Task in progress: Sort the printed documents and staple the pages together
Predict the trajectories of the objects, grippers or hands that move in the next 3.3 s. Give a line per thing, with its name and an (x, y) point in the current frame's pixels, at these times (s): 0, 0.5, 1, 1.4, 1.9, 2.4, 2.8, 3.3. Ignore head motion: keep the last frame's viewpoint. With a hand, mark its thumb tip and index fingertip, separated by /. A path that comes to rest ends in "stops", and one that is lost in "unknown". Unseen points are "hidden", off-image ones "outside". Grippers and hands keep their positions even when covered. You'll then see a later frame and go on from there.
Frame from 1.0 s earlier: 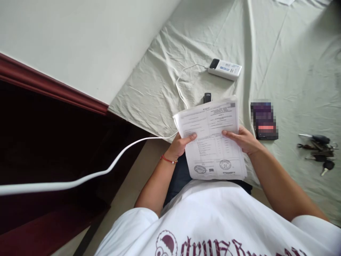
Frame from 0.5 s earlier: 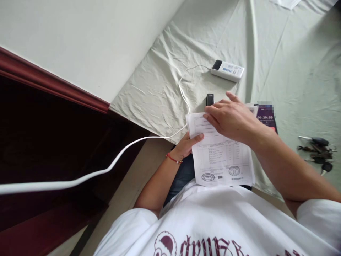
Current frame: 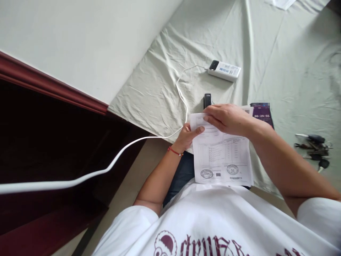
stack of printed documents: (222, 146) (223, 147) (224, 147) (227, 148) (228, 150) (227, 151) (225, 153) (222, 154)
right hand: (202, 118)/(206, 123) (203, 116)/(203, 120) (202, 114)/(207, 121) (206, 117)/(196, 114) (198, 124)/(193, 125) (200, 126)/(195, 127) (217, 115)/(215, 120) (213, 115)/(212, 122)

